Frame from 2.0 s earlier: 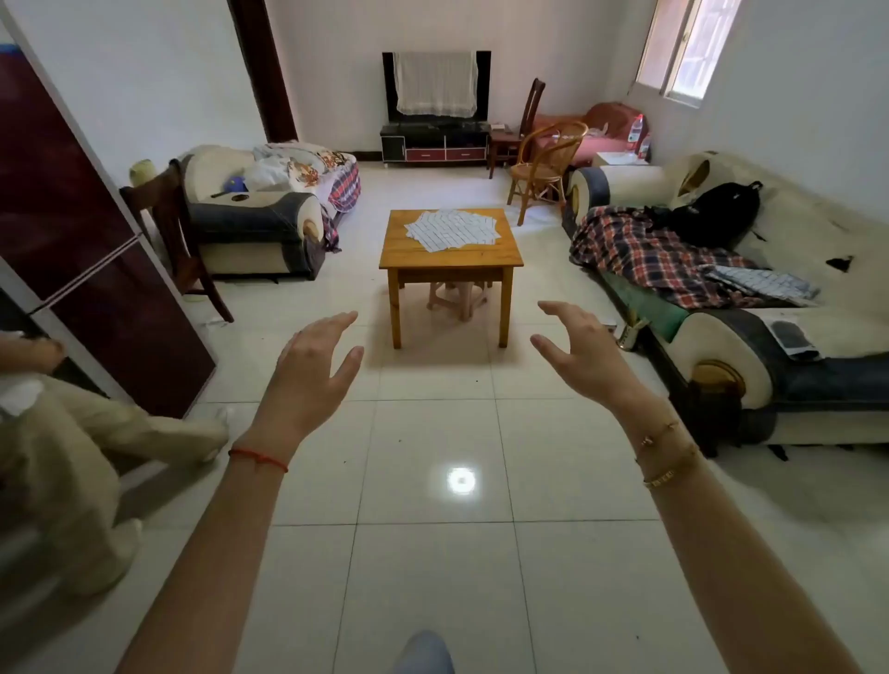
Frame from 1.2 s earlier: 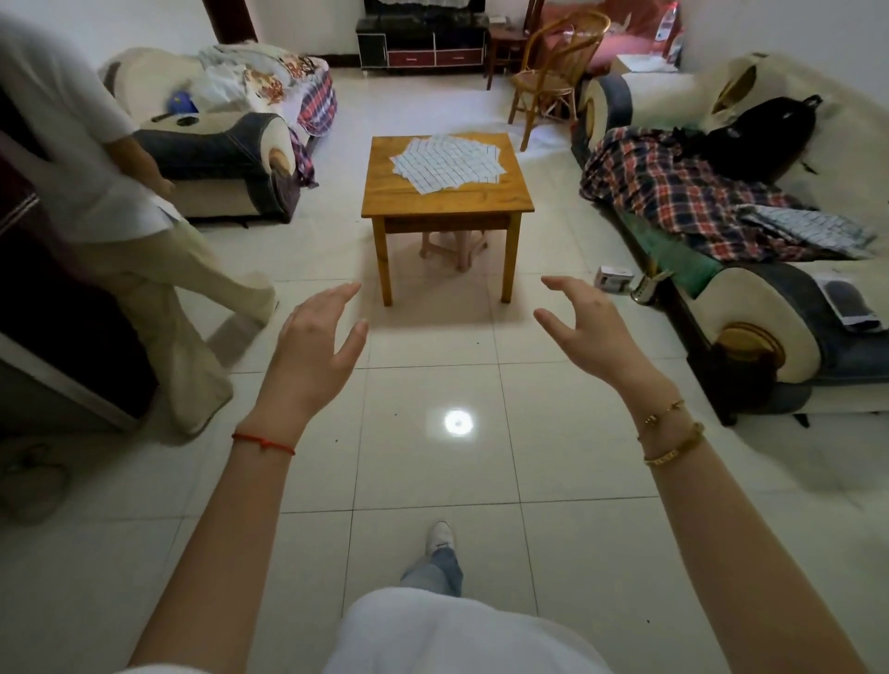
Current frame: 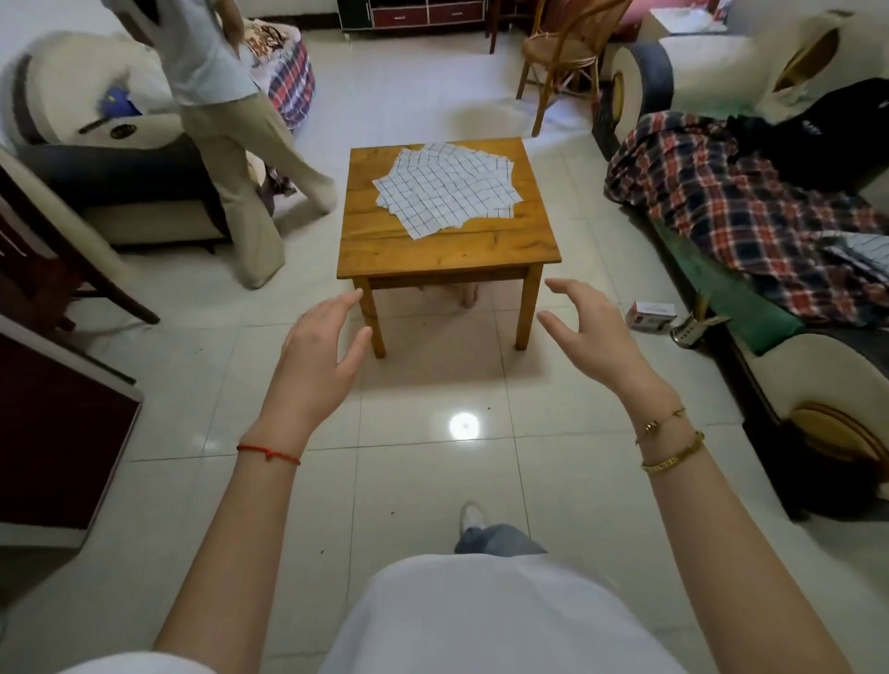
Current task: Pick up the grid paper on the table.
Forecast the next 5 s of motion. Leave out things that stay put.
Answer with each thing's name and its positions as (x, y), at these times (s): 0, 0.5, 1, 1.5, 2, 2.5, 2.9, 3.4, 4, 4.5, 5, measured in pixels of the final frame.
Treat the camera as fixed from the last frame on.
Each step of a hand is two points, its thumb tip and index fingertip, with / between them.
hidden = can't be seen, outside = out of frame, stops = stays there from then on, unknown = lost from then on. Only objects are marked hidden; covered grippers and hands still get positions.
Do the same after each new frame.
white grid paper sheet: (446, 192) (446, 192) (446, 192) (446, 192) (446, 192) (446, 192) (446, 192) (443, 187) (440, 178) (431, 167) (438, 152)
left hand: (365, 328)/(358, 289) (384, 223)/(374, 198) (378, 142)/(372, 126) (378, 108)/(376, 95) (380, 133)/(381, 123) (371, 167)/(377, 159) (367, 186)/(376, 175) (373, 195)/(383, 186) (389, 187)/(391, 186) (391, 156)/(390, 158) (392, 114)/(392, 117)
right hand: (539, 311)/(547, 278) (514, 203)/(518, 182) (474, 140)/(479, 126) (457, 115)/(462, 107) (445, 137)/(448, 135) (421, 190)/(425, 190) (409, 219)/(414, 214) (416, 230)/(415, 226) (436, 186)/(435, 182) (444, 160)/(445, 163) (467, 111)/(467, 123)

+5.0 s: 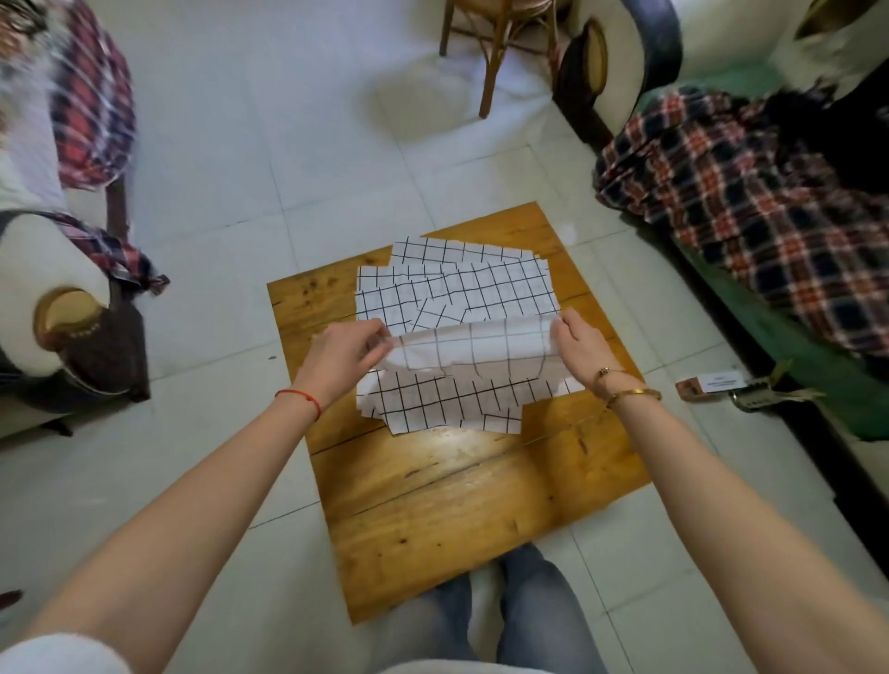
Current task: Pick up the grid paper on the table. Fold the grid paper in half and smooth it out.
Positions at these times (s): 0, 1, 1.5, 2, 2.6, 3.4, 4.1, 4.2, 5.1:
white grid paper sheet: (469, 341) (502, 321) (525, 344) (493, 359) (474, 382) (472, 386) (471, 398) (469, 399) (475, 406)
left hand: (392, 342)/(389, 341) (423, 338)/(412, 326) (466, 400)/(469, 379) (398, 321)/(395, 306) (346, 292)/(356, 284) (388, 402)/(401, 398) (413, 462)/(425, 454) (410, 449)/(418, 436) (403, 407)/(382, 378)
right hand: (556, 318)/(555, 336) (692, 258)/(691, 271) (785, 258)/(768, 265) (672, 227)/(662, 232) (561, 232)/(556, 234) (574, 326)/(557, 331) (563, 397)/(547, 382) (544, 390)/(530, 377) (419, 395)/(408, 371)

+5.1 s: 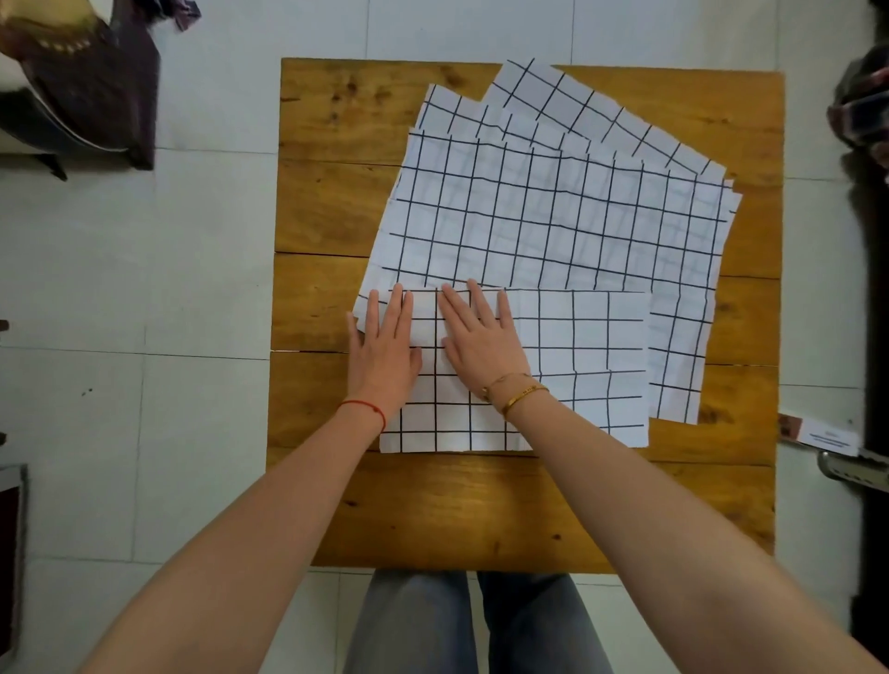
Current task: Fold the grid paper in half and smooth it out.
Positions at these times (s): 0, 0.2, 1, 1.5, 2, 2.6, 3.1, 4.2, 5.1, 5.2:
white grid paper sheet: (517, 370) (510, 372) (514, 377) (516, 373) (513, 376) (507, 382) (554, 381) stops
left hand: (418, 344)/(404, 290) (420, 345)/(405, 291) (406, 333)/(390, 297) (399, 369)/(380, 367) (403, 370)/(377, 363) (448, 382)/(435, 358) (589, 390)/(583, 366) (494, 360)/(496, 294) (494, 366)/(496, 314) (490, 374)/(492, 325)
right hand: (446, 338)/(446, 295) (506, 338)/(511, 296) (578, 346)/(592, 303) (531, 383)/(527, 339) (529, 383)/(525, 338) (491, 382)/(487, 337) (623, 331)/(594, 363) (512, 341)/(510, 295) (553, 354)/(547, 314) (543, 357)/(540, 319)

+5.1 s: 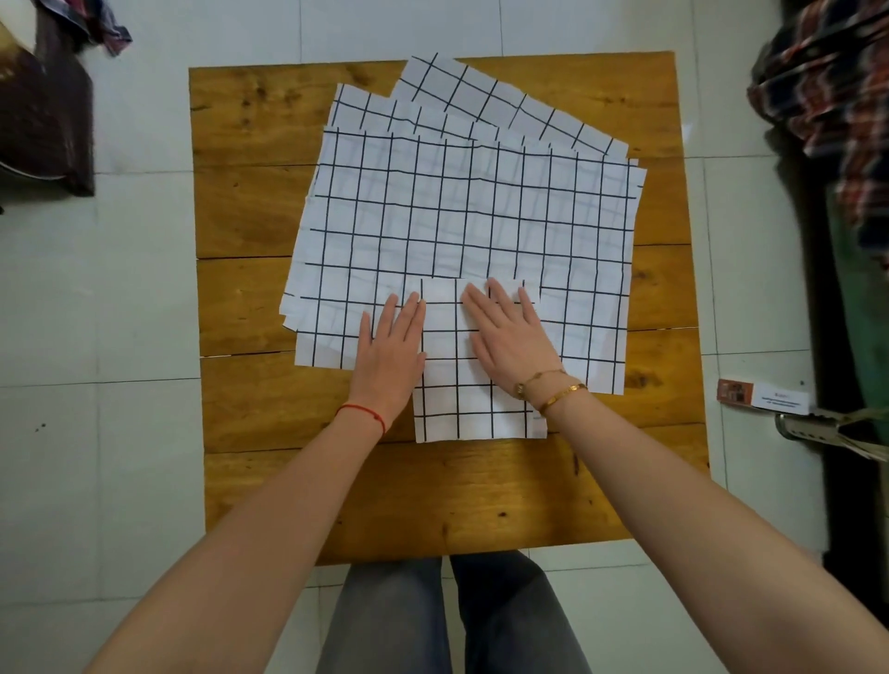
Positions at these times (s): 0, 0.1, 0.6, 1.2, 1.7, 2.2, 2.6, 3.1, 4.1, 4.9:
white grid paper sheet: (479, 361) (478, 361) (478, 361) (475, 362) (479, 358) (479, 367) (479, 361) (477, 371) (463, 369) (463, 372)
left hand: (424, 350)/(419, 298) (420, 358)/(417, 310) (414, 466)/(417, 416) (409, 400)/(402, 379) (420, 374)/(410, 370) (414, 372)/(404, 363) (407, 366)/(403, 364) (419, 368)/(399, 341) (410, 395)/(406, 336) (417, 465)/(411, 415)
right hand: (475, 331)/(470, 294) (468, 336)/(464, 299) (469, 337)/(464, 300) (549, 339)/(555, 335) (537, 356)/(544, 355) (542, 352)/(546, 352) (560, 348)/(567, 352) (546, 337)/(547, 332) (508, 371)/(505, 332) (462, 444)/(452, 404)

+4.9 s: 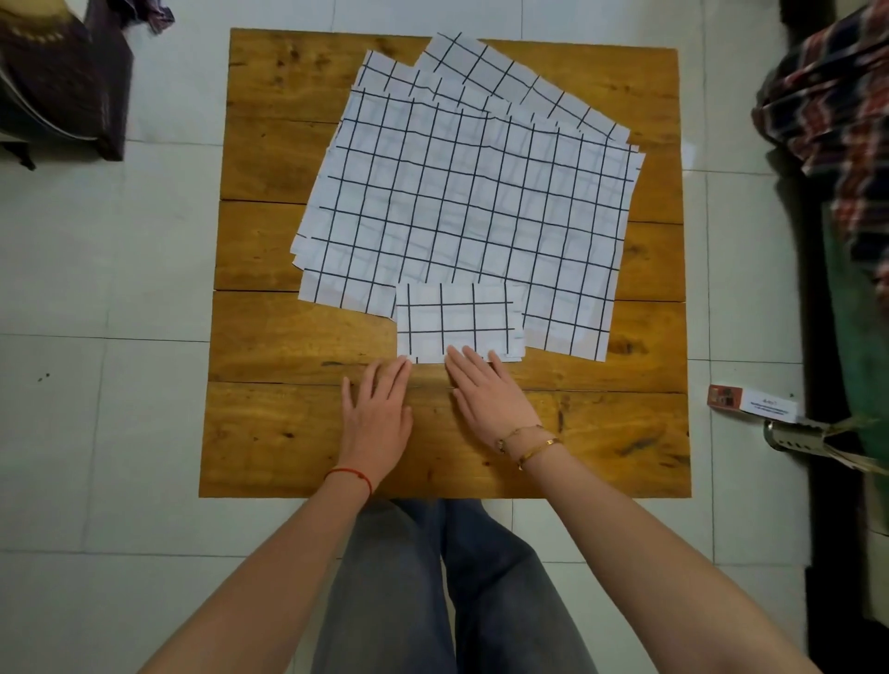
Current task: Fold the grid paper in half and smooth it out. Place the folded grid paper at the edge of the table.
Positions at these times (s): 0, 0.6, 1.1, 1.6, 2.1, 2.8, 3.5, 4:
white grid paper sheet: (460, 322) (461, 325) (456, 320) (430, 312) (351, 357) (242, 423) (231, 433) (242, 422)
left hand: (409, 407)/(407, 360) (407, 372)/(395, 358) (416, 343)/(397, 343) (392, 318)/(380, 315) (317, 358)/(301, 346) (207, 432)/(207, 400) (196, 425)/(197, 394) (302, 339)/(306, 305)
right hand: (454, 388)/(448, 352) (504, 315)/(500, 312) (471, 284)/(469, 277) (455, 299)/(464, 293) (391, 342)/(397, 349) (291, 418)/(292, 423) (334, 399)/(335, 403) (436, 341)/(436, 340)

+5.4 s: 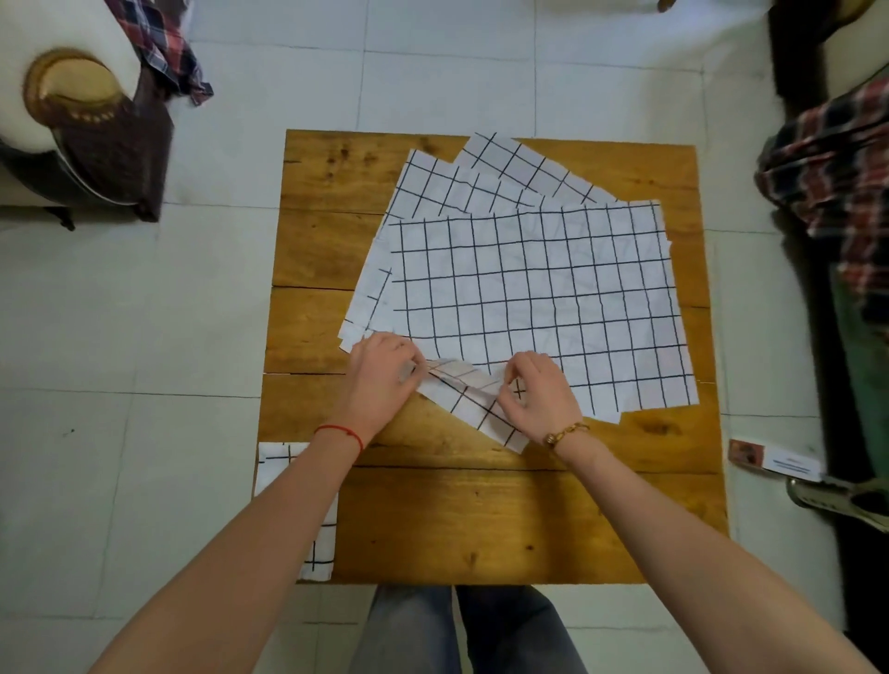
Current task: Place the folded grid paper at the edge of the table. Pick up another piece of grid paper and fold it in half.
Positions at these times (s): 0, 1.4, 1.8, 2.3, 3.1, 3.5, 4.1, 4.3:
white grid paper sheet: (539, 308) (657, 248) (687, 207) (777, 187) (733, 330) (573, 335) (500, 320) (493, 313)
left hand: (422, 365)/(424, 362) (497, 32)/(473, 22) unknown
right hand: (502, 388)/(508, 382) outside unknown

